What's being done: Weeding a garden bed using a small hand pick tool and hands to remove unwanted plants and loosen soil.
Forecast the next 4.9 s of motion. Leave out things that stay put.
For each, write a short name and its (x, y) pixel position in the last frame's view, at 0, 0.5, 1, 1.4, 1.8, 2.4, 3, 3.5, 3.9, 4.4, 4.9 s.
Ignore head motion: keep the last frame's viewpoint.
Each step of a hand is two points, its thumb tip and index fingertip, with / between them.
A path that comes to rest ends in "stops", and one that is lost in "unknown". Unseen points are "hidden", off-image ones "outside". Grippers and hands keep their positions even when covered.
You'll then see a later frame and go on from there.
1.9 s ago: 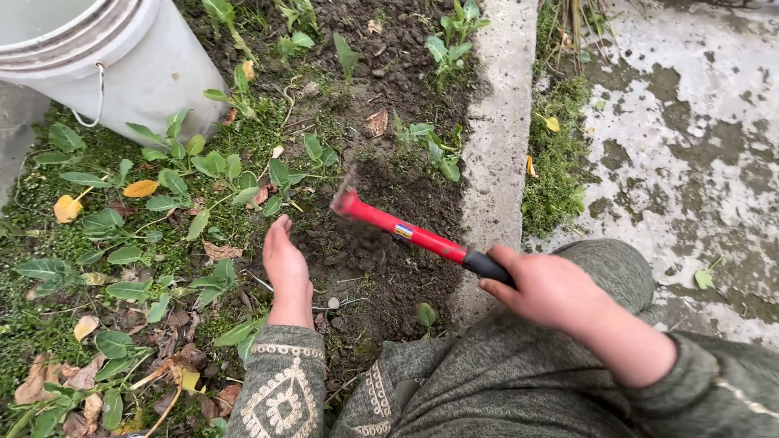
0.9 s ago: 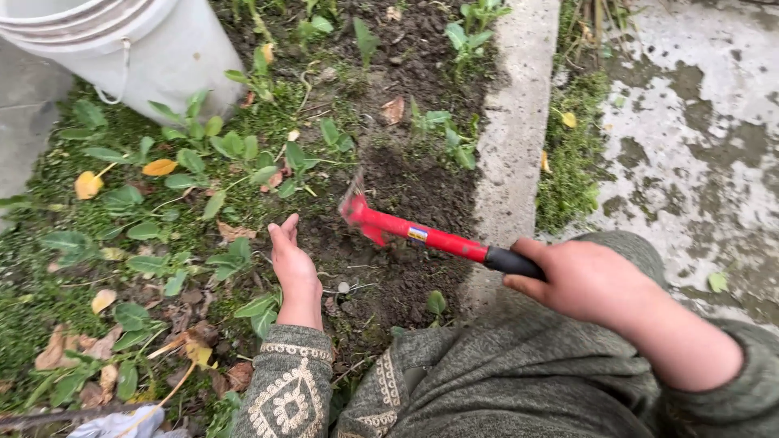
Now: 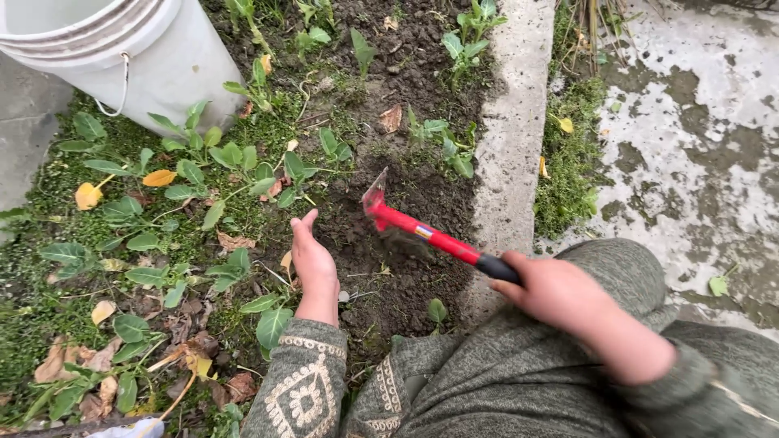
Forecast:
red hand pick with black grip: (438, 240) (431, 234) (465, 212) (469, 228) (473, 246) (433, 241) (405, 246) (413, 233) (436, 176) (421, 161) (416, 161)
left hand: (291, 222)/(313, 208) (322, 229)/(309, 210) (344, 222)/(334, 203) (339, 217)/(333, 196) (337, 220)/(334, 197) (325, 222)/(320, 199) (299, 220)/(300, 199) (293, 218)/(296, 197) (347, 176)/(352, 161) (346, 195)/(352, 178) (354, 176)/(355, 161)
right hand: (496, 286)/(504, 267) (494, 287)/(503, 264) (530, 275)/(540, 250) (536, 285)/(550, 265) (545, 304)/(560, 289) (503, 307)/(509, 282) (456, 293)/(461, 278) (467, 284)/(475, 269) (462, 253)/(476, 237) (449, 227)/(466, 219) (443, 224)/(458, 217)

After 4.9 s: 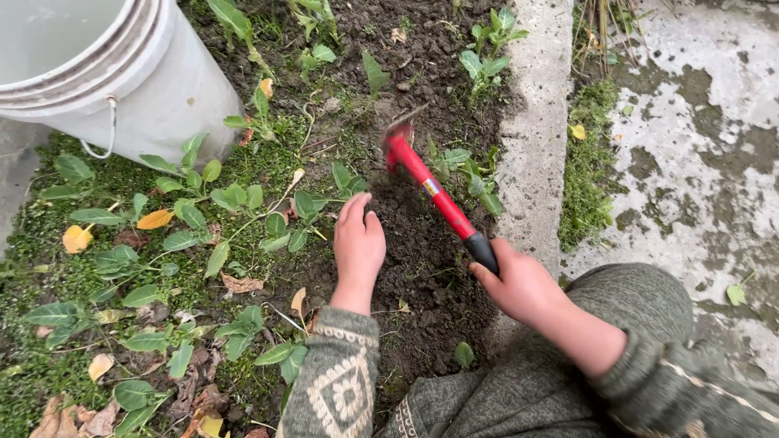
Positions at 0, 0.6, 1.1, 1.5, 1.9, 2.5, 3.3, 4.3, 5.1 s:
red hand pick with black grip: (439, 198) (371, 120) (368, 173) (349, 142) (365, 181) (373, 171) (372, 143) (416, 174) (417, 174)
left hand: (372, 215)/(372, 197) (358, 221)/(335, 201) (355, 234)/(342, 227) (357, 234)/(343, 230) (359, 232)/(344, 231) (358, 226)/(345, 221) (358, 224)/(347, 213) (361, 218)/(354, 209) (390, 233)/(386, 224)
right hand: (472, 270)/(486, 258) (412, 200)/(427, 184) (422, 226)/(428, 208) (415, 219)/(426, 195) (434, 239)/(441, 215) (430, 240)/(441, 219) (424, 218)/(440, 198) (465, 242)/(477, 225) (464, 254)/(474, 232)

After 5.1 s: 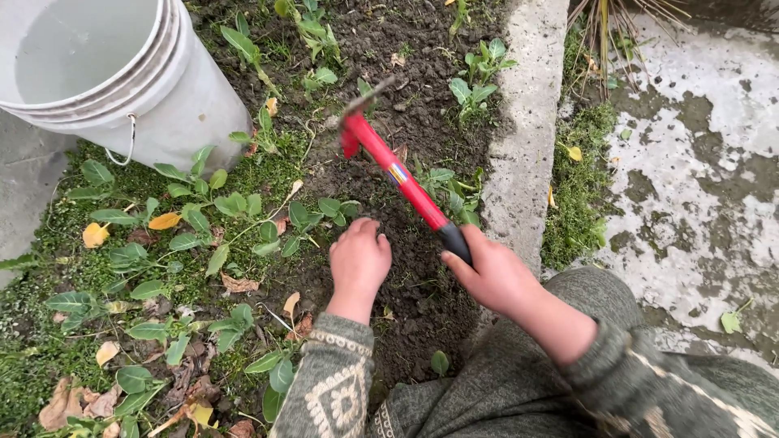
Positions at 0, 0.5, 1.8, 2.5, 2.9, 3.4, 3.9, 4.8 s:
red hand pick with black grip: (408, 185) (379, 196) (461, 216) (589, 224) (571, 224) (586, 226) (571, 226) (564, 224)
left hand: (382, 239)/(380, 230) (368, 242)/(350, 227) (383, 236)/(382, 225) (392, 166)/(409, 154) (394, 176)/(405, 152) (391, 174)/(410, 155) (400, 181)/(403, 158) (398, 162)/(413, 136)
right hand: (446, 260)/(458, 241) (427, 263)/(437, 243) (506, 292)/(513, 270) (587, 297)/(572, 294) (575, 296)/(563, 294) (587, 301)/(573, 298) (579, 301)/(568, 301) (574, 299)/(565, 300)

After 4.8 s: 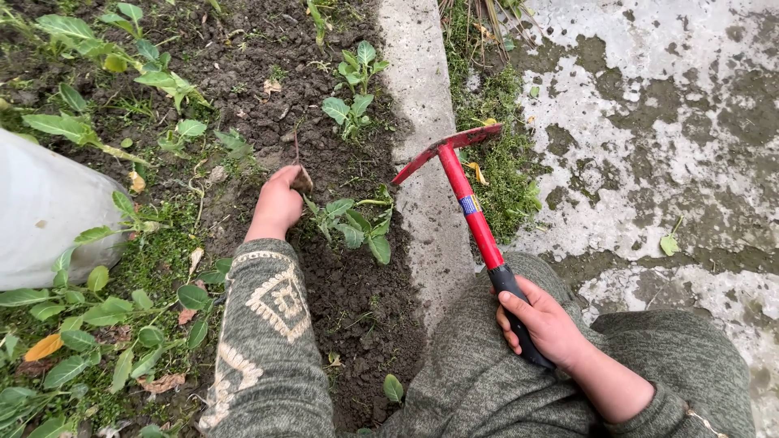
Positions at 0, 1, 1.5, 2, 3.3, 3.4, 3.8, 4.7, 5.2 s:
red hand pick with black grip: (475, 219) (573, 235) (543, 221) (468, 276) (411, 303) (413, 288) (392, 292) (346, 339) (359, 326)
dry brown leaf: (303, 179) (463, 125) (477, 179) stops
left hand: (289, 201)/(299, 166) (491, 162)/(488, 117) (376, 221)/(383, 194) (304, 296)/(309, 280) (289, 312)/(287, 292) (289, 310)/(287, 292) (277, 310)/(273, 291) (212, 357)/(204, 337) (202, 361)/(181, 349)
right hand: (501, 295)/(495, 297) (566, 293)/(547, 293) (540, 283)/(527, 284) (527, 373)/(528, 365) (486, 382)/(492, 346) (477, 367)/(489, 337) (464, 372)/(469, 336) (418, 390)/(419, 355) (425, 383)/(426, 349)

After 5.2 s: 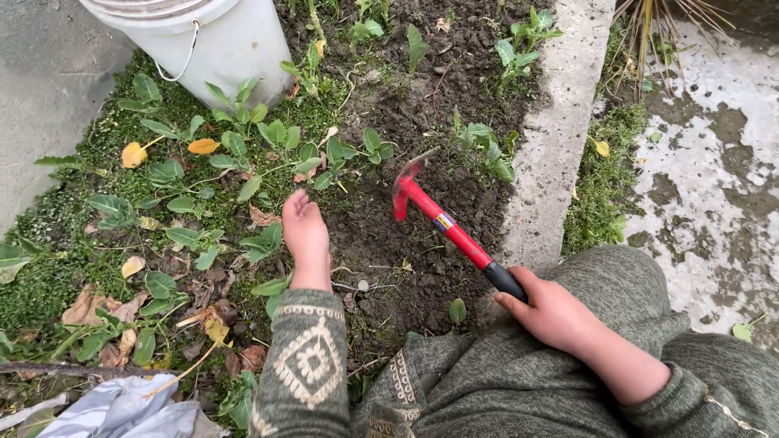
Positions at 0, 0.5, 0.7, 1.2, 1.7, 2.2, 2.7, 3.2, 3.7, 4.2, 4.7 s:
red hand pick with black grip: (455, 232) (451, 234) (437, 244) (356, 224) (307, 219) (300, 218) (317, 218) (266, 221) (284, 210) (324, 210) (378, 209)
left hand: (313, 209)/(300, 192) (303, 233)/(273, 213) (290, 244)/(269, 230) (359, 260)/(364, 249) (335, 226)/(330, 216) (322, 231)/(310, 221) (336, 237)/(320, 225) (292, 232)/(265, 224) (308, 224)/(298, 214) (347, 230)/(333, 216) (404, 233)/(394, 211)
right hand: (499, 298)/(504, 277) (500, 305)/(504, 279) (497, 312)/(497, 278) (437, 285)/(432, 249) (437, 289)/(430, 248) (495, 297)/(484, 275) (495, 297)/(487, 277) (498, 299)/(488, 278) (497, 300)/(489, 280) (498, 297)/(489, 278) (455, 323)/(445, 270)

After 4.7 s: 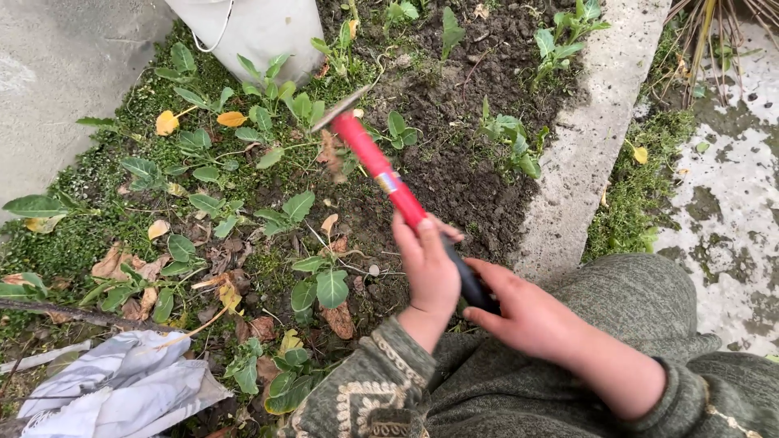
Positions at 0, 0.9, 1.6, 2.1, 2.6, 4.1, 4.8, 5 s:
red hand pick with black grip: (399, 195) (327, 197) (351, 198) (372, 214) (370, 224) (447, 237) stops
left hand: (423, 221)/(415, 198) (323, 247)/(288, 236) (326, 235)/(294, 225) (326, 243)/(299, 228) (332, 253)/(319, 250) (338, 208)/(341, 204) (338, 314)/(337, 314) (336, 311)/(337, 315)
right hand: (466, 317)/(461, 263) (411, 253)/(419, 231) (417, 246)/(430, 228) (439, 270)/(451, 254) (440, 284)/(450, 263) (518, 300)/(525, 278) (520, 305)/(528, 283) (521, 306)/(529, 283)

